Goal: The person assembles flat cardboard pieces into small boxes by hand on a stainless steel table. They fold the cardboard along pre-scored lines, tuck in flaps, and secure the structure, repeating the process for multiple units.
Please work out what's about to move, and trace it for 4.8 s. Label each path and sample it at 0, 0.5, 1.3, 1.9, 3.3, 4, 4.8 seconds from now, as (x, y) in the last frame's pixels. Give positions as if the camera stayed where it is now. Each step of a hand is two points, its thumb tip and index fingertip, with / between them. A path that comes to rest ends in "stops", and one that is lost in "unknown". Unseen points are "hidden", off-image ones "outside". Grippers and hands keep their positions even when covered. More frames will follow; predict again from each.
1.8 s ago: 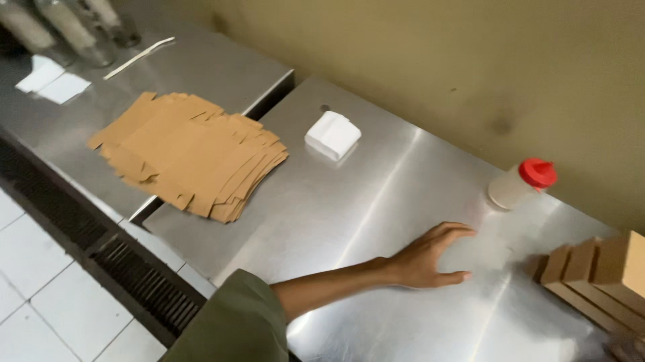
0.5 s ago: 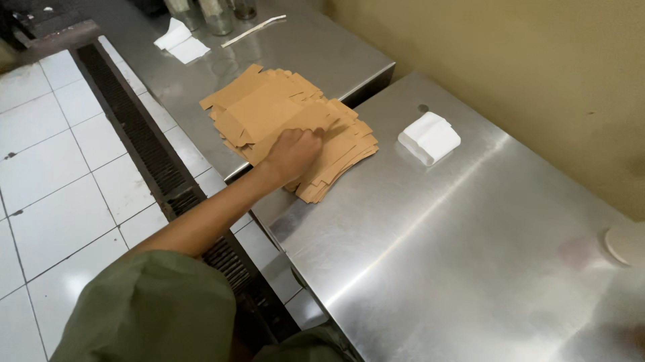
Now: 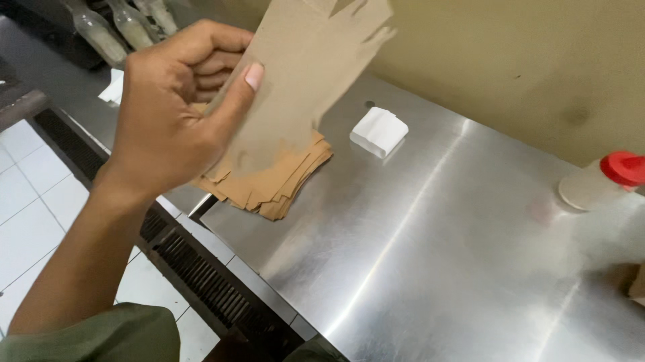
flat brown cardboard box blank: (294, 80) (453, 289) (530, 299) (525, 256) (492, 313) (492, 311) (503, 313)
left hand: (260, 67)/(265, 55) (432, 203)/(435, 197) (523, 245)/(534, 229) (531, 241)/(528, 237) (475, 291)/(500, 241) (478, 297)/(498, 247) (480, 268)/(502, 244)

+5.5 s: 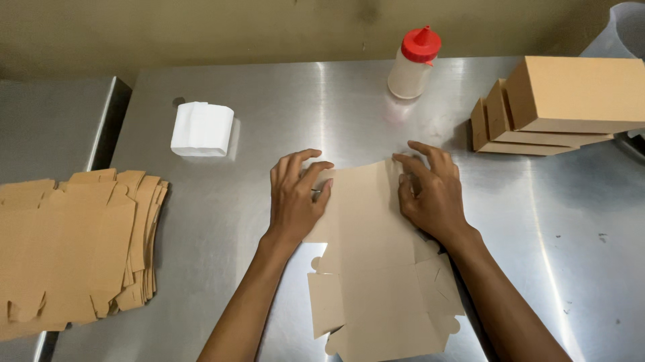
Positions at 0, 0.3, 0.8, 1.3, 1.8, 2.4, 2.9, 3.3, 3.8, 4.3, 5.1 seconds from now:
flat brown cardboard box blank: (377, 257) (377, 258) (379, 266) (376, 267) (380, 263) (261, 99) (347, 174) (336, 172) (332, 170) stops
left hand: (330, 182)/(331, 167) (355, 198)/(340, 162) (364, 211)/(355, 199) (365, 217)/(356, 196) (357, 206)/(359, 193) (145, 63)/(156, 80) (349, 239)/(347, 240) (340, 218)/(338, 205) (372, 258)/(357, 228) (366, 277)/(350, 229) (370, 280)/(348, 229)
right hand: (407, 179)/(396, 159) (394, 183)/(390, 155) (387, 198)/(381, 193) (378, 213)/(369, 195) (384, 207)/(372, 194) (427, 174)/(420, 151) (446, 167)/(442, 170) (377, 207)/(370, 201) (373, 216)/(363, 207) (366, 256)/(353, 229) (358, 247)/(347, 225)

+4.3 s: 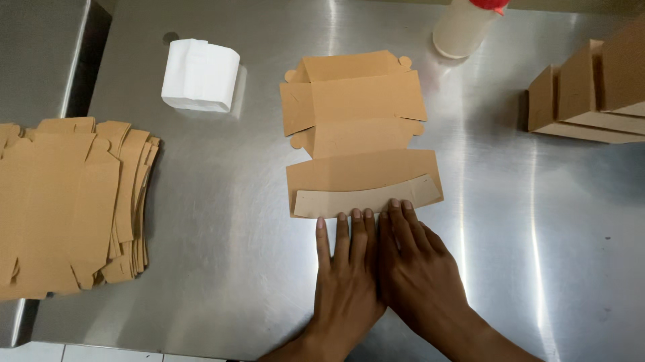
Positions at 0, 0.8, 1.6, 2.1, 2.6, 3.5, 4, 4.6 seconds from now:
left hand: (386, 268)/(375, 215) (390, 272)/(371, 214) (406, 270)/(372, 219) (399, 269)/(373, 218) (402, 271)/(374, 219) (393, 271)/(367, 219) stops
right hand: (390, 246)/(378, 214) (382, 236)/(372, 209) (399, 234)/(405, 223) (398, 233)/(396, 234) (394, 231)/(400, 241) (375, 238)/(367, 215) (378, 242)/(371, 214) (385, 243)/(384, 217)

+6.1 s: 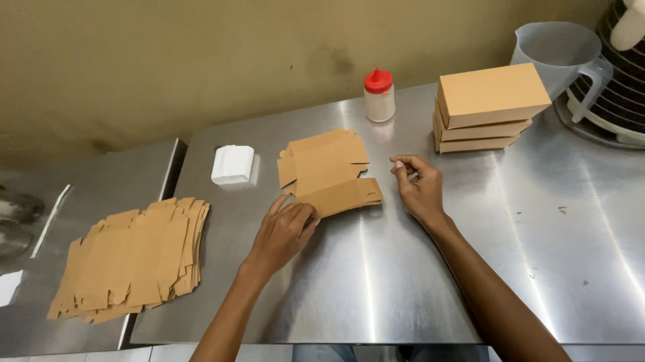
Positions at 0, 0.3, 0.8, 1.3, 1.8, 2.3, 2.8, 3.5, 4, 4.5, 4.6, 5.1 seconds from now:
flat brown cardboard box blank: (329, 175) (305, 191) (318, 245) (327, 270) (339, 271) (334, 265) (334, 263) (336, 265) stops
left hand: (313, 225)/(312, 219) (263, 207)/(268, 201) (284, 189)/(286, 182) (326, 227)/(324, 211) (335, 230)/(322, 211) (331, 235)/(320, 203) (333, 228)/(320, 204) (334, 231)/(332, 201) (337, 228)/(331, 206) (335, 231)/(327, 207) stops
right hand: (399, 164)/(391, 160) (393, 169)/(385, 164) (391, 172)/(383, 171) (341, 228)/(329, 216) (341, 228)/(334, 210) (338, 230)/(328, 207) (343, 230)/(331, 201) (343, 227)/(338, 203) (346, 227)/(342, 205) (344, 227)/(328, 205) (342, 227)/(328, 204) (341, 232)/(333, 210)

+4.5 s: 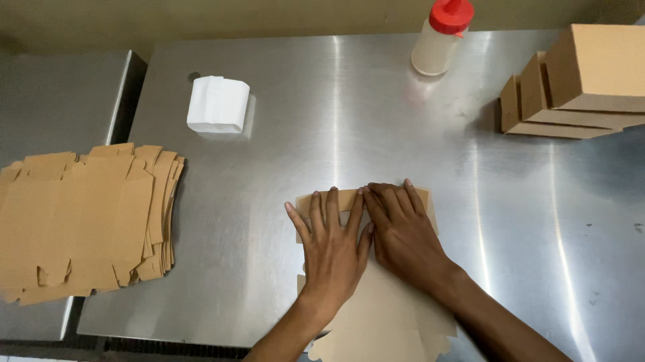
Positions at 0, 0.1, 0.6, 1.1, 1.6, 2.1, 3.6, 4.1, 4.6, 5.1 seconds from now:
flat brown cardboard box blank: (373, 275) (371, 272) (369, 269) (372, 275) (373, 274) (372, 272) (393, 269) (391, 261) (387, 259) (385, 256)
left hand: (368, 225)/(362, 193) (367, 226)/(359, 193) (363, 225)/(357, 191) (365, 228)/(360, 192) (366, 225)/(355, 190) (374, 220)/(352, 187) (333, 194)/(336, 182) (334, 176)/(342, 157) (374, 176)/(375, 162) (382, 178)/(382, 138)
right hand: (379, 221)/(363, 190) (376, 219)/(362, 189) (370, 222)/(362, 192) (368, 220)/(364, 192) (372, 219)/(363, 192) (381, 218)/(381, 189) (437, 180)/(430, 165) (443, 178)/(436, 174) (432, 176)/(426, 162) (414, 169)/(402, 160)

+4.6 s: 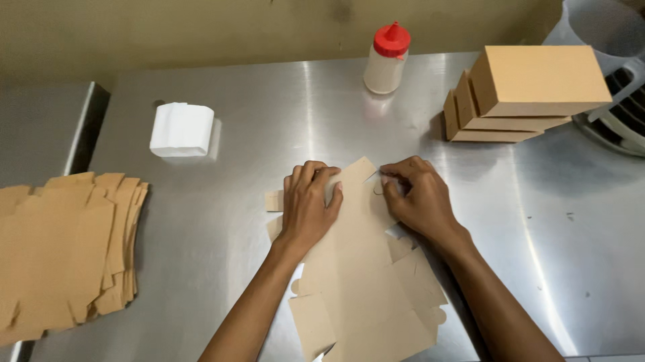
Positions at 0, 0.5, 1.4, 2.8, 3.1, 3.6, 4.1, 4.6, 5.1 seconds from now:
flat brown cardboard box blank: (355, 266) (351, 262) (351, 264) (355, 276) (355, 275) (356, 265) (361, 259) (365, 253) (361, 246)
left hand: (337, 188)/(337, 175) (343, 188)/(340, 152) (352, 198)/(349, 173) (271, 157)/(265, 159) (270, 168)/(277, 185) (306, 189)/(300, 167) (308, 173)/(308, 168) (315, 180)/(315, 177) (311, 174)/(311, 171)
right hand: (389, 184)/(383, 172) (371, 178)/(360, 171) (360, 189)/(352, 177) (347, 203)/(358, 172) (361, 196)/(362, 171) (378, 178)/(371, 162) (387, 174)/(386, 169) (396, 162)/(394, 161) (391, 166)/(391, 164)

